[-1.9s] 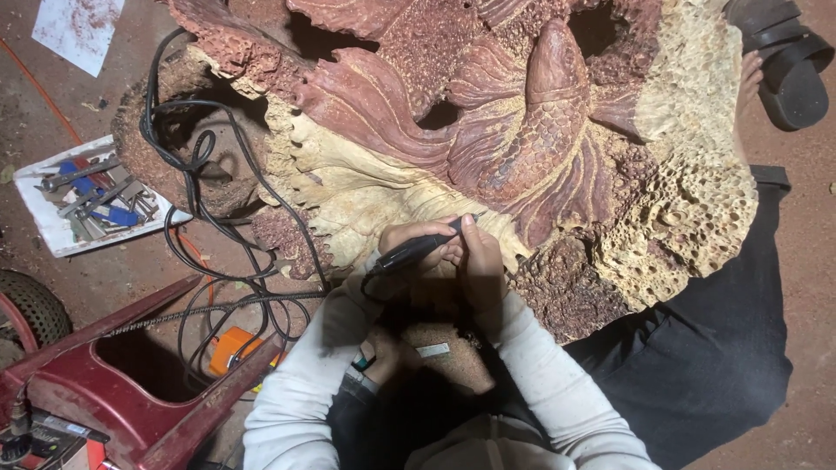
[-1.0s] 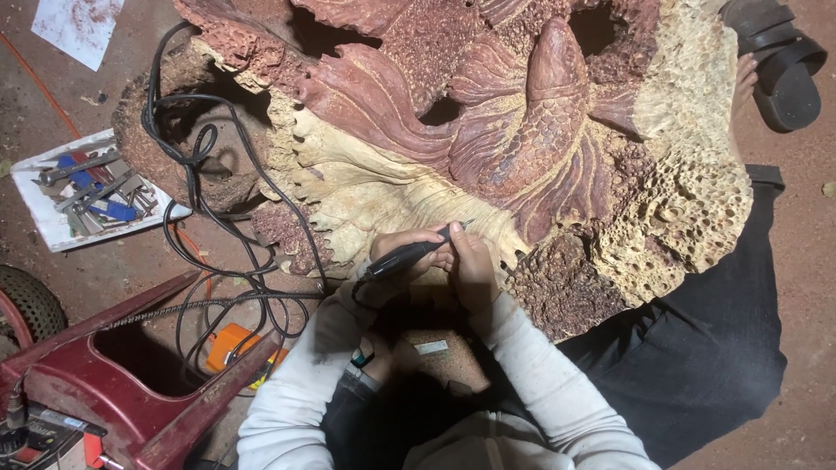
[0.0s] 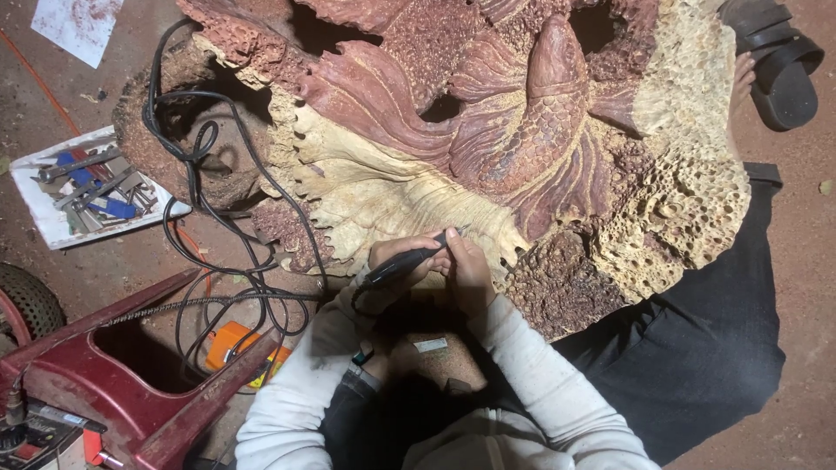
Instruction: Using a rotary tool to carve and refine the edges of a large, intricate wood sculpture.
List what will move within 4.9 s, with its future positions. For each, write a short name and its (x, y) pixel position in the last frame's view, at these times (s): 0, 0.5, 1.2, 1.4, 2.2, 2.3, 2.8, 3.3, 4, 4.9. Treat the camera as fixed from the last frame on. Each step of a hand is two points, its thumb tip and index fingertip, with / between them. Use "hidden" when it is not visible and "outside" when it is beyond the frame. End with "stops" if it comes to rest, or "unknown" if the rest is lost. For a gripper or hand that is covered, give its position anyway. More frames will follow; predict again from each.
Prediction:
black rotary carving handpiece: (404, 262) (403, 268) (405, 271) (405, 273) (409, 324) (417, 336) (435, 305) (438, 298) (438, 298) (440, 304)
left hand: (439, 262)/(441, 252) (438, 267)/(440, 256) (434, 269)/(436, 259) (436, 272)/(438, 262) (442, 321)/(446, 302) (446, 331)/(445, 314) (453, 292)/(467, 285) (456, 292)/(469, 281) (450, 294)/(462, 282) (453, 295)/(460, 288)
right hand: (452, 224)/(433, 236) (450, 228)/(433, 243) (449, 234)/(433, 244) (449, 237)/(431, 249) (429, 271)/(409, 283) (432, 282)/(419, 295) (452, 252)/(436, 265) (457, 248)/(442, 268) (454, 254)/(442, 269) (458, 258)/(444, 275)

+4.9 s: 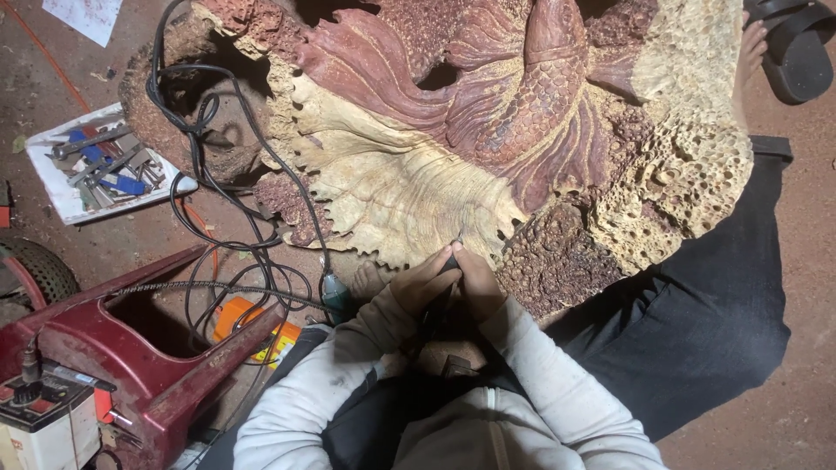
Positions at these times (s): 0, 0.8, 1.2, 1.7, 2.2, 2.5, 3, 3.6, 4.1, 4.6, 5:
black rotary carving handpiece: (441, 285) (444, 293) (447, 296) (436, 281) (435, 266) (435, 267) (434, 271) (436, 278) (438, 287) (442, 293) (444, 296)
left hand: (455, 275)/(461, 268) (459, 286)/(461, 277) (466, 291)/(466, 280) (452, 283)/(454, 272) (448, 261)/(450, 253) (447, 264)/(450, 256) (447, 267)/(451, 258) (449, 270)/(452, 266) (454, 278)/(455, 271) (455, 288)/(456, 281) (456, 292)/(458, 285)

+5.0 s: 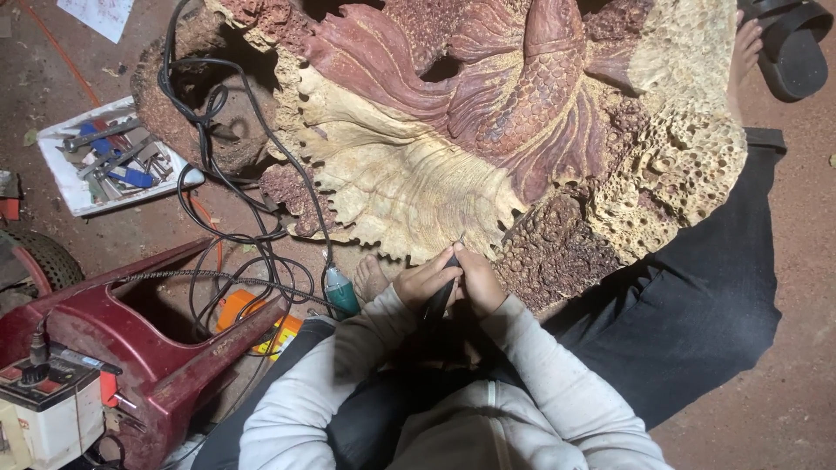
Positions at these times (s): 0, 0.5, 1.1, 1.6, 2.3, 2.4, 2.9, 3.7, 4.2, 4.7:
black rotary carving handpiece: (444, 285) (445, 290) (428, 247) (431, 248) (431, 257) (430, 259) (432, 265) (440, 273) (446, 300) (456, 314)
left hand: (455, 278)/(457, 272) (457, 282)/(458, 276) (439, 241)/(441, 234) (440, 238)/(443, 234) (440, 251)/(443, 244) (440, 253)/(444, 245) (444, 260)/(445, 252) (451, 271)/(449, 259) (464, 289)/(474, 278) (474, 290)/(471, 274)
right hand: (457, 243)/(447, 261) (459, 249)/(448, 269) (449, 213)/(436, 229) (457, 212)/(445, 229) (451, 222)/(440, 241) (452, 223)/(441, 242) (451, 225)/(442, 246) (459, 233)/(448, 248) (455, 257)/(443, 276) (459, 258)/(456, 270)

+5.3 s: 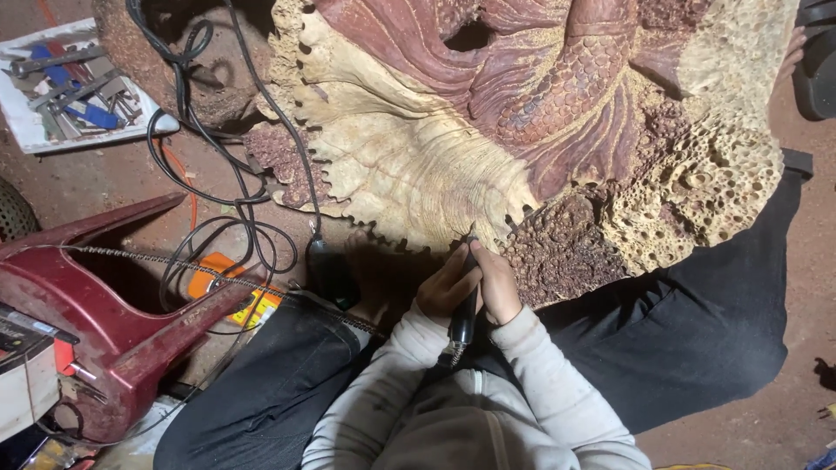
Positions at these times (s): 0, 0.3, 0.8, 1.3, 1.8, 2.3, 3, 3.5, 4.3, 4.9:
black rotary carving handpiece: (466, 298) (467, 295) (471, 297) (473, 300) (470, 304) (470, 306) (475, 312) (477, 317) (463, 289) (465, 288)
left hand: (479, 269)/(481, 270) (482, 269)/(484, 268) (481, 276)/(486, 268) (486, 283)/(491, 272) (486, 287)/(490, 276) (485, 291)/(491, 282) (496, 298)/(498, 287) (497, 304)/(499, 293) (475, 271)/(480, 264) (479, 272)/(479, 260)
right hand: (477, 243)/(462, 259) (478, 240)/(463, 258) (482, 241)/(472, 263) (485, 244)/(474, 267) (484, 248)/(474, 270) (486, 249)/(476, 268) (489, 254)/(481, 273) (494, 261)/(488, 282) (476, 236)/(467, 255) (476, 234)/(468, 255)

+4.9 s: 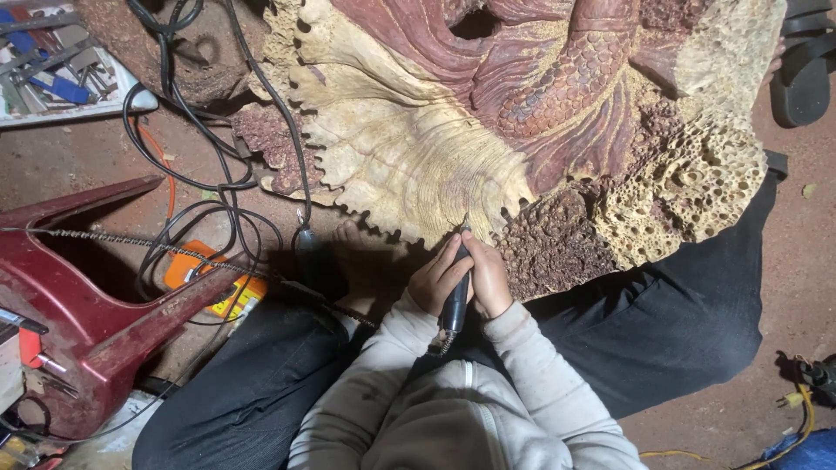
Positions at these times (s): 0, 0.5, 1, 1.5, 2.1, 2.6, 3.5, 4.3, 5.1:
black rotary carving handpiece: (457, 285) (459, 286) (461, 290) (463, 295) (466, 300) (469, 305) (456, 288) (457, 289) (462, 301)
left hand: (471, 269)/(473, 257) (471, 266)/(474, 259) (475, 266)/(476, 264) (478, 277)/(479, 267) (479, 283)/(482, 273) (482, 289)/(487, 279) (467, 268)/(472, 263) (468, 271)/(472, 266) (478, 284)/(478, 273)
right hand: (469, 231)/(460, 251) (470, 232)/(462, 253) (473, 234)/(464, 256) (475, 237)/(467, 260) (478, 242)/(471, 266) (480, 247)/(473, 270) (466, 232)/(460, 256) (470, 234)/(462, 259) (477, 244)/(467, 266)

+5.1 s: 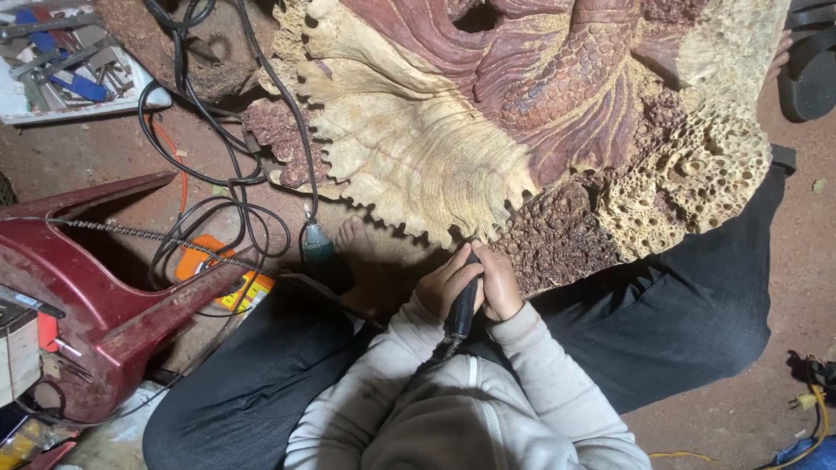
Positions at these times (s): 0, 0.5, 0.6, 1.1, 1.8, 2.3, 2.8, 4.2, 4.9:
black rotary carving handpiece: (464, 295) (469, 300) (469, 300) (458, 296) (456, 275) (458, 275) (461, 284) (488, 183) (487, 180)
left hand: (479, 277)/(480, 267) (483, 283)/(486, 272) (484, 284)/(486, 274) (472, 273)/(475, 265) (465, 250)/(469, 243) (469, 254)/(472, 242) (474, 263)/(477, 254) (486, 199)/(490, 163) (482, 198)/(486, 159)
right hand: (479, 240)/(469, 261) (480, 240)/(473, 264) (481, 241)/(474, 264) (473, 240)/(465, 262) (469, 224)/(461, 246) (467, 219)/(460, 242) (471, 226)/(465, 252) (509, 147)/(498, 168) (510, 144)/(497, 167)

